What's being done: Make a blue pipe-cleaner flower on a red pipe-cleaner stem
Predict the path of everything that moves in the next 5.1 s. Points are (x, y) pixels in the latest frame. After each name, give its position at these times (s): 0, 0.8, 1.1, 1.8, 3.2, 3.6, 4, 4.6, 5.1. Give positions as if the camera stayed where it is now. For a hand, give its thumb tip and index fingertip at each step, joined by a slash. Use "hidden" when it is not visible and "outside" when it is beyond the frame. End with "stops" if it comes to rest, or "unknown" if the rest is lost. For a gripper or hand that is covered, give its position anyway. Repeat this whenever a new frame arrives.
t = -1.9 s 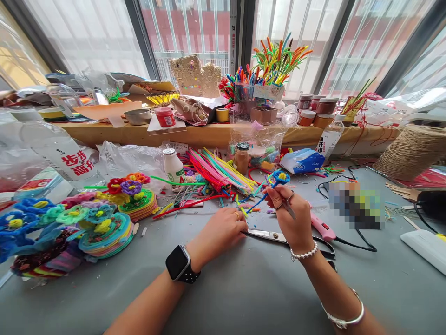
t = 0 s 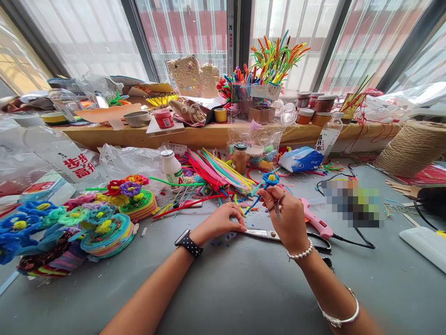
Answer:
blue pipe-cleaner flower: (266, 186) (264, 187) (264, 186) (265, 186) (259, 190) (244, 200) (234, 194) (222, 190) (207, 188)
small metal scissors: (277, 207) (275, 209) (276, 209) (277, 207) (277, 206) (267, 207) (242, 230) (239, 227) (240, 204)
left hand: (245, 229)/(244, 227) (225, 224)/(232, 226) (224, 229)/(232, 219) (241, 230)/(241, 227) (227, 214)/(235, 215) (243, 221)/(238, 227) (239, 222)/(240, 224) (233, 214)/(235, 219) (218, 191)/(226, 191)
right hand: (262, 193)/(262, 198) (260, 193)/(260, 198) (261, 193)/(261, 198) (262, 192)/(261, 197) (255, 196)/(255, 205) (246, 201)/(244, 215) (225, 238)/(232, 274) (227, 233)/(231, 245) (232, 216)/(234, 229)

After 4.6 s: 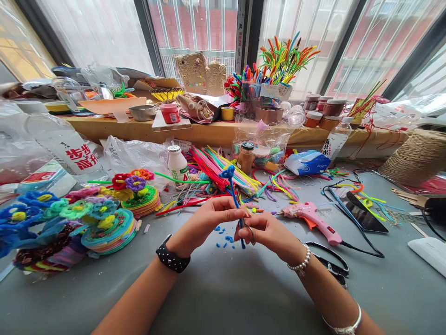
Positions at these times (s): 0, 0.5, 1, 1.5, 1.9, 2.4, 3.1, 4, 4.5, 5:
blue pipe-cleaner flower: (232, 189) (217, 187) (216, 187) (221, 187) (213, 185) (213, 185) (209, 184) (222, 187) (226, 189) (233, 184)
small metal scissors: (249, 228) (250, 205) (240, 225) (234, 245) (230, 236) (230, 238) (242, 214) (236, 225) (236, 238) (240, 229)
left hand: (244, 215)/(245, 219) (229, 190)/(237, 191) (219, 186)/(216, 185) (225, 188)/(222, 188) (216, 184)/(215, 183) (215, 186)/(216, 184) (210, 183)/(212, 180) (224, 190)/(223, 188) (228, 194)/(225, 194) (230, 192)/(231, 188)
right hand: (237, 234)/(240, 246) (242, 216)/(243, 231) (240, 246)/(234, 247) (231, 266)/(230, 269) (224, 249)/(234, 263) (230, 250)/(230, 268) (238, 223)/(241, 248) (244, 245)/(227, 259) (235, 255)/(235, 266) (230, 236)/(240, 254)

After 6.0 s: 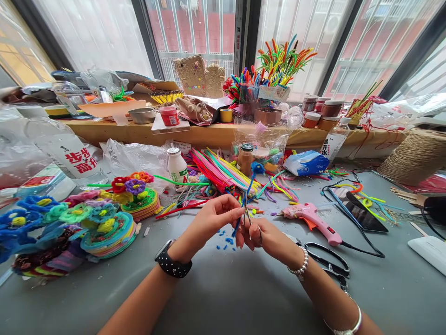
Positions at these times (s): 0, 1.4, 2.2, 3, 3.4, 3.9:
small metal scissors: (249, 220) (250, 217) (256, 214) (253, 216) (255, 211) (248, 222)
left hand: (244, 211)/(240, 216) (247, 215)/(239, 218) (250, 220)/(243, 224) (249, 217)/(244, 224) (247, 215)/(244, 221) (246, 213)/(243, 221)
right hand: (253, 224)/(241, 251) (245, 226)/(249, 249) (257, 220)/(250, 241) (246, 225)/(246, 245) (252, 221)/(245, 243) (245, 233)/(240, 250)

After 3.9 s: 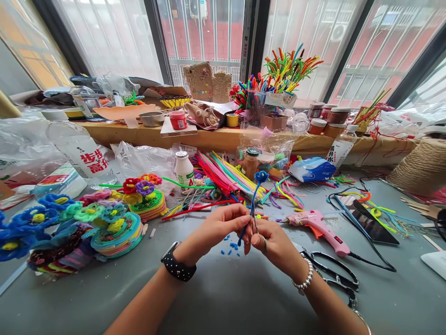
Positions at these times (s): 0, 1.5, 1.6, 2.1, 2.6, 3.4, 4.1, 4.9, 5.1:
blue pipe-cleaner flower: (256, 192) (248, 190) (248, 190) (251, 195) (247, 190) (247, 192) (250, 192) (250, 194) (242, 194)
left hand: (253, 218)/(250, 226) (250, 214)/(245, 225) (249, 213)/(245, 223) (251, 218)/(247, 231) (250, 215)/(246, 227) (251, 216)/(244, 228) (251, 221)/(244, 229) (254, 226)/(242, 231) (252, 223)/(240, 228)
right hand: (252, 238)/(246, 255) (246, 240)/(245, 259) (244, 240)/(246, 261) (258, 243)/(241, 259) (246, 242)/(244, 262) (246, 242)/(244, 264) (252, 239)/(255, 264) (251, 244)/(242, 262) (245, 243)/(250, 267)

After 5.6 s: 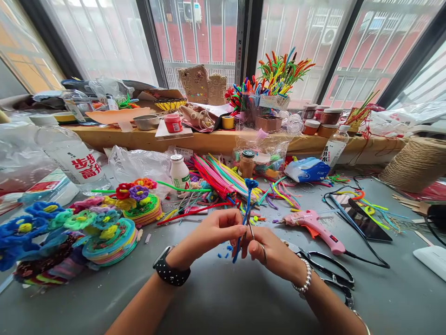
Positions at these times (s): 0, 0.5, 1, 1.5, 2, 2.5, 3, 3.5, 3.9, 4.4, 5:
left hand: (250, 229)/(239, 234) (250, 229)/(235, 235) (250, 233)/(235, 237) (244, 222)/(232, 228) (253, 234)/(238, 240) (251, 230)/(243, 236) (250, 226)/(241, 232) (252, 230)/(241, 234) (247, 224)/(237, 231) (251, 230)/(237, 234) (252, 230)/(238, 235)
right hand: (254, 245)/(235, 258) (248, 236)/(252, 263) (249, 246)/(249, 264) (248, 247)/(248, 266) (250, 242)/(250, 259) (249, 238)/(251, 257) (254, 246)/(243, 256) (245, 242)/(251, 263) (252, 245)/(237, 257) (243, 247)/(244, 263) (244, 246)/(244, 264)

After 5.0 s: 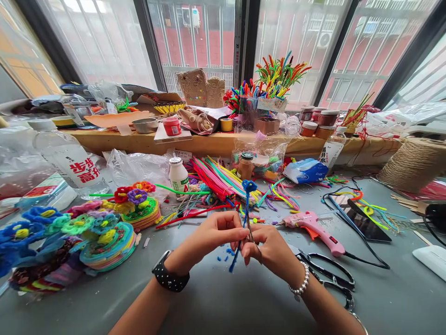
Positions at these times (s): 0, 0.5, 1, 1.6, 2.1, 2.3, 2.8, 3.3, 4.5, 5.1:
blue pipe-cleaner flower: (247, 202) (255, 205) (249, 199) (250, 199) (253, 204) (252, 203) (253, 202) (255, 203) (219, 183) (219, 183)
small metal scissors: (249, 234) (253, 235) (251, 230) (252, 228) (254, 235) (253, 232) (253, 229) (256, 227) (258, 222) (246, 228)
left hand: (251, 233)/(237, 237) (252, 234)/(238, 239) (249, 229)/(236, 235) (251, 232)/(237, 236) (252, 234)/(239, 240) (253, 235)/(239, 240) (250, 232)/(237, 237) (253, 234)/(241, 239) (231, 203)/(231, 206) (232, 207)/(229, 206)
right hand: (243, 249)/(243, 267) (251, 250)/(235, 261) (244, 244)/(245, 271) (244, 241)/(252, 267) (251, 248)/(238, 260) (246, 244)/(242, 263) (244, 240)/(251, 271) (248, 240)/(252, 268) (241, 234)/(241, 251) (238, 244)/(235, 258)

